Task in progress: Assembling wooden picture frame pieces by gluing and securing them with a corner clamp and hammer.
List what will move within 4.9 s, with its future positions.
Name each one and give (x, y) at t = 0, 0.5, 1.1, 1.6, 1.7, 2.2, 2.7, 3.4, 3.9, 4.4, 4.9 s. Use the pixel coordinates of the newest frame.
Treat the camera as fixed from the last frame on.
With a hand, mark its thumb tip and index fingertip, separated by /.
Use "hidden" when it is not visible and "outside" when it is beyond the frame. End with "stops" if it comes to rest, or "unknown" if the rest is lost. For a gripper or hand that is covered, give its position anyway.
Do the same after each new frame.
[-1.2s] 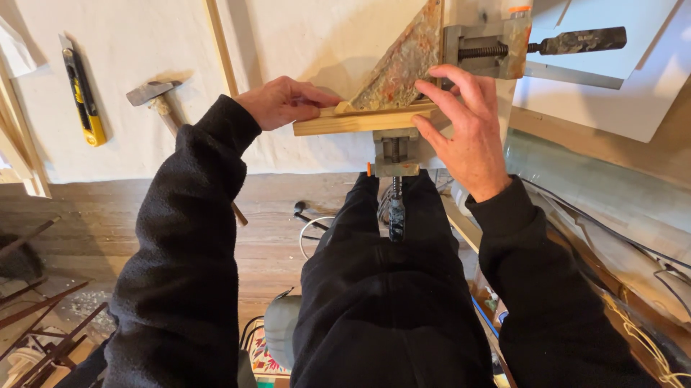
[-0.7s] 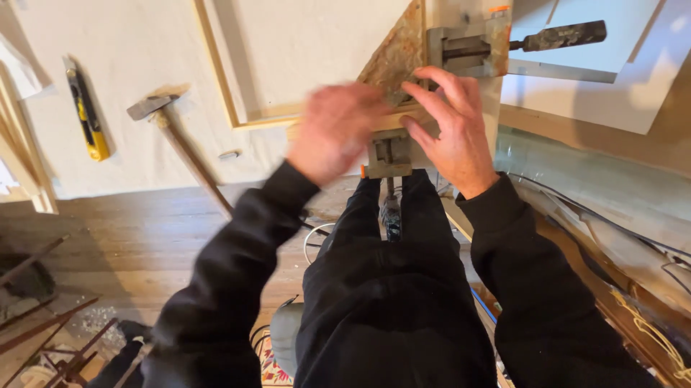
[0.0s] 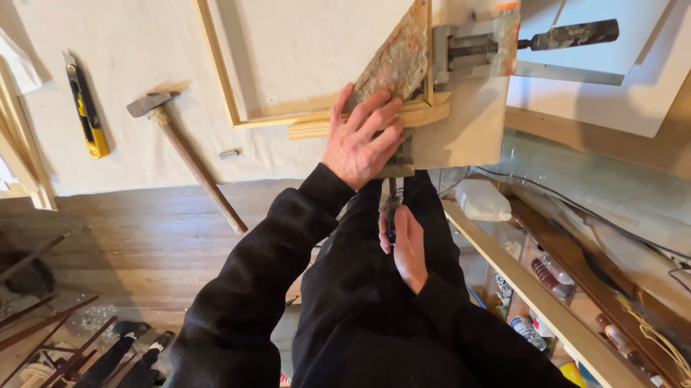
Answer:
short wooden strip: (369, 119) (369, 113) (353, 114) (358, 113) (359, 112) (366, 115) stops
black clamp screw handle: (574, 34) (574, 34) (574, 34) hidden hidden hidden (569, 33) (563, 37) (581, 19) (577, 27) (576, 28)
left hand: (397, 133)/(398, 121) (397, 135)/(399, 120) (414, 128)/(422, 89) (416, 124)/(424, 85) (415, 125)/(424, 86) (420, 125)/(428, 88) stops
right hand: (403, 204)/(382, 211) (404, 202)/(377, 214) outside outside outside outside (550, 41)/(546, 35) (556, 42)/(552, 59) (559, 60)/(554, 29) (559, 32)/(550, 66) (532, 55)/(546, 55)

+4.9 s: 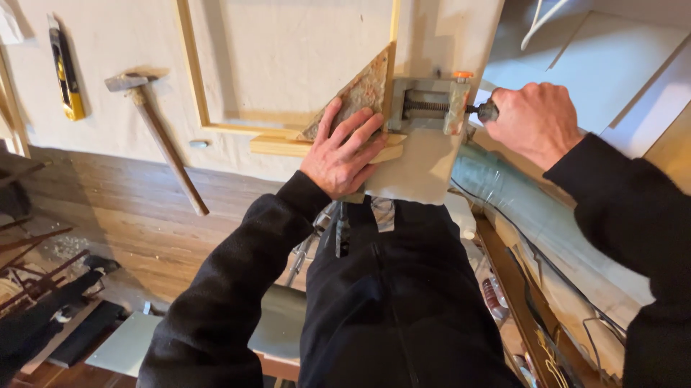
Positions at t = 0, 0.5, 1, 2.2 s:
short wooden strip: (323, 148) (317, 150) (377, 160) (369, 162)
black clamp screw handle: (516, 113) (504, 127) (448, 172) (448, 172)
left hand: (372, 167)/(382, 137) (368, 170)/(378, 139) (363, 177)/(379, 145) (349, 162)/(369, 143)
right hand: (498, 111)/(511, 114) (478, 122)/(498, 115) (360, 227)/(326, 244) (325, 195)/(365, 179)

